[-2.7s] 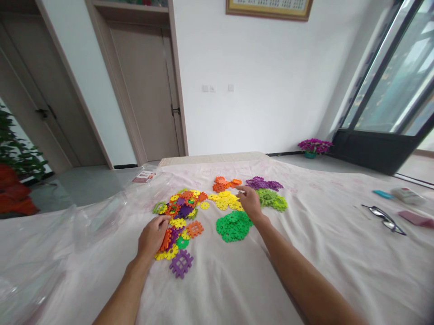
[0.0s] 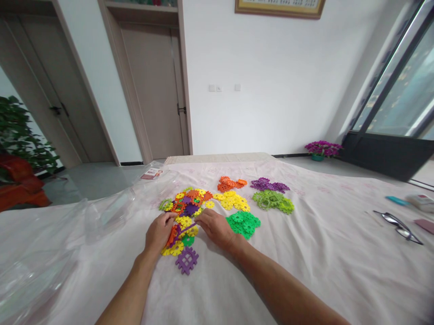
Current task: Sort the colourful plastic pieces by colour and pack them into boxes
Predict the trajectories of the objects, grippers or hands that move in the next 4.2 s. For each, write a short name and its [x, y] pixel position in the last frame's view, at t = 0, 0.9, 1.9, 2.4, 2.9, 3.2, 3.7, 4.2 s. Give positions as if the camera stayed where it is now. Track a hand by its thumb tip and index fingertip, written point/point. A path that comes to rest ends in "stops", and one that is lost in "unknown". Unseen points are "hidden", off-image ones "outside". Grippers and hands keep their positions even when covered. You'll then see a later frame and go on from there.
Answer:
purple window-shaped square piece: [186, 260] [186, 260] [194, 236] [254, 187] stops
right hand: [198, 222]/[194, 224] [243, 196]/[241, 190] [195, 235]/[195, 240] [258, 184]/[256, 181] [251, 194]/[253, 196] [254, 197]/[257, 197] [207, 222]/[203, 219] [201, 225]/[203, 228]

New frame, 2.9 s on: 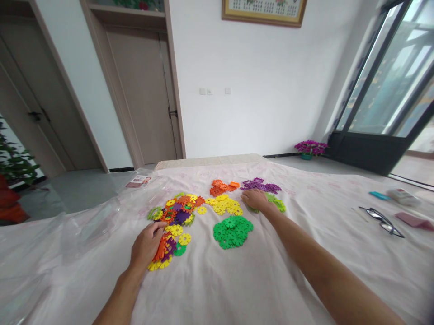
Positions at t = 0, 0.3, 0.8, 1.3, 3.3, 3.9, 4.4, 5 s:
solid orange square piece: [161, 248] [161, 248] [161, 248] [161, 248] [161, 248] [172, 244] [217, 192] hidden
left hand: [161, 228]/[166, 226] [161, 228]/[166, 225] [160, 228]/[166, 225] [161, 228]/[166, 225] [158, 222]/[161, 222] [161, 219]/[167, 214] [152, 224]/[157, 223] [157, 226]/[160, 226]
right hand: [243, 197]/[246, 199] [246, 199]/[249, 200] [197, 230]/[193, 227] [191, 234]/[194, 236] unknown

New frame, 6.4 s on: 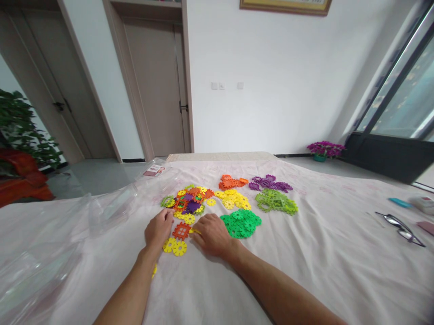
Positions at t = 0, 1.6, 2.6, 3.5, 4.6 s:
yellow snowflake disc: [189, 218] [207, 217] hidden hidden hidden
orange window-shaped square piece: [181, 231] [181, 231] [181, 231] [181, 231] [195, 224]
yellow snowflake disc: [179, 247] [179, 247] hidden [185, 232] hidden
left hand: [171, 213]/[174, 213] [169, 211]/[171, 210] [159, 209]/[161, 205] [171, 215]/[173, 213] [210, 192]/[211, 187]
right hand: [191, 236]/[196, 234] [208, 221]/[208, 220] [167, 279]/[157, 255] [186, 239]/[192, 235] [200, 225]/[202, 227]

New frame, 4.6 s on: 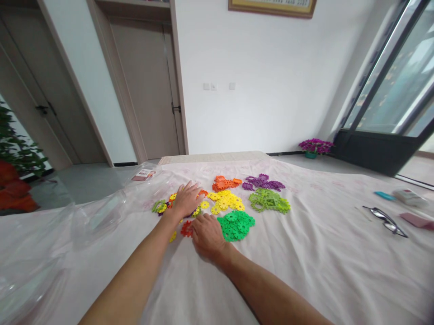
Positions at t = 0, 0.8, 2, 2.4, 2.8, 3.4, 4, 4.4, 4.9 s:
orange window-shaped square piece: [187, 229] [184, 253] stops
heap of mixed-colour pieces: [180, 203] hidden [174, 218] stops
orange square piece: hidden [194, 207] [195, 206] [223, 185] hidden hidden hidden hidden hidden
right hand: [193, 229]/[194, 232] [200, 221]/[198, 222] [200, 206]/[202, 208] [229, 191]/[227, 191] [236, 209]/[236, 213] [239, 207]/[238, 206] [229, 193]/[228, 194] unknown

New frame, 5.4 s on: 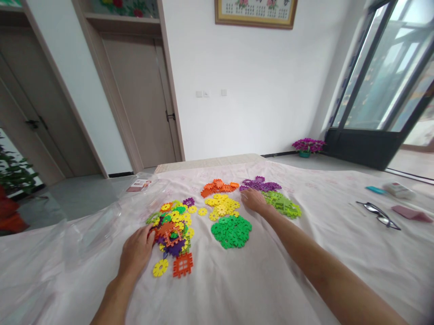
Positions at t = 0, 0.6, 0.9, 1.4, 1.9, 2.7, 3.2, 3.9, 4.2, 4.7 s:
orange window-shaped square piece: [168, 234] [168, 234] [168, 234] [168, 234] [168, 234] [201, 217] hidden hidden hidden hidden
solid orange square piece: hidden hidden hidden hidden hidden [172, 229] [172, 229] [179, 232] [182, 227] [216, 196]
left hand: [151, 232]/[153, 226] [151, 232]/[152, 226] [152, 231]/[153, 225] [152, 232]/[154, 225] [160, 232]/[162, 224] [161, 233]/[163, 225] [160, 233]/[163, 224] [176, 235]/[178, 227] [169, 231]/[173, 224] [163, 230]/[169, 225]
right hand: [244, 198]/[242, 193] [252, 195]/[254, 195] [258, 197]/[261, 198] [249, 197]/[250, 200] [181, 242]/[179, 223] [200, 218]/[196, 213] unknown

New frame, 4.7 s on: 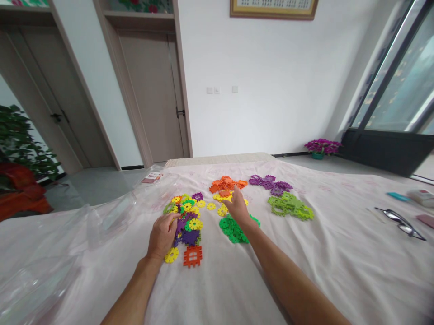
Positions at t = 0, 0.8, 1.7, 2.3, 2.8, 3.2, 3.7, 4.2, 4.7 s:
yellow snowflake disc: [195, 224] [195, 224] [195, 224] [194, 223] [212, 211] [235, 197] hidden hidden hidden
right hand: [223, 199]/[227, 185] [226, 194]/[224, 195] [229, 192]/[224, 187] [195, 229]/[191, 223] [215, 210]/[212, 209] [240, 198]/[235, 193] [245, 212]/[245, 211] [246, 200]/[244, 196] [223, 216]/[220, 216]

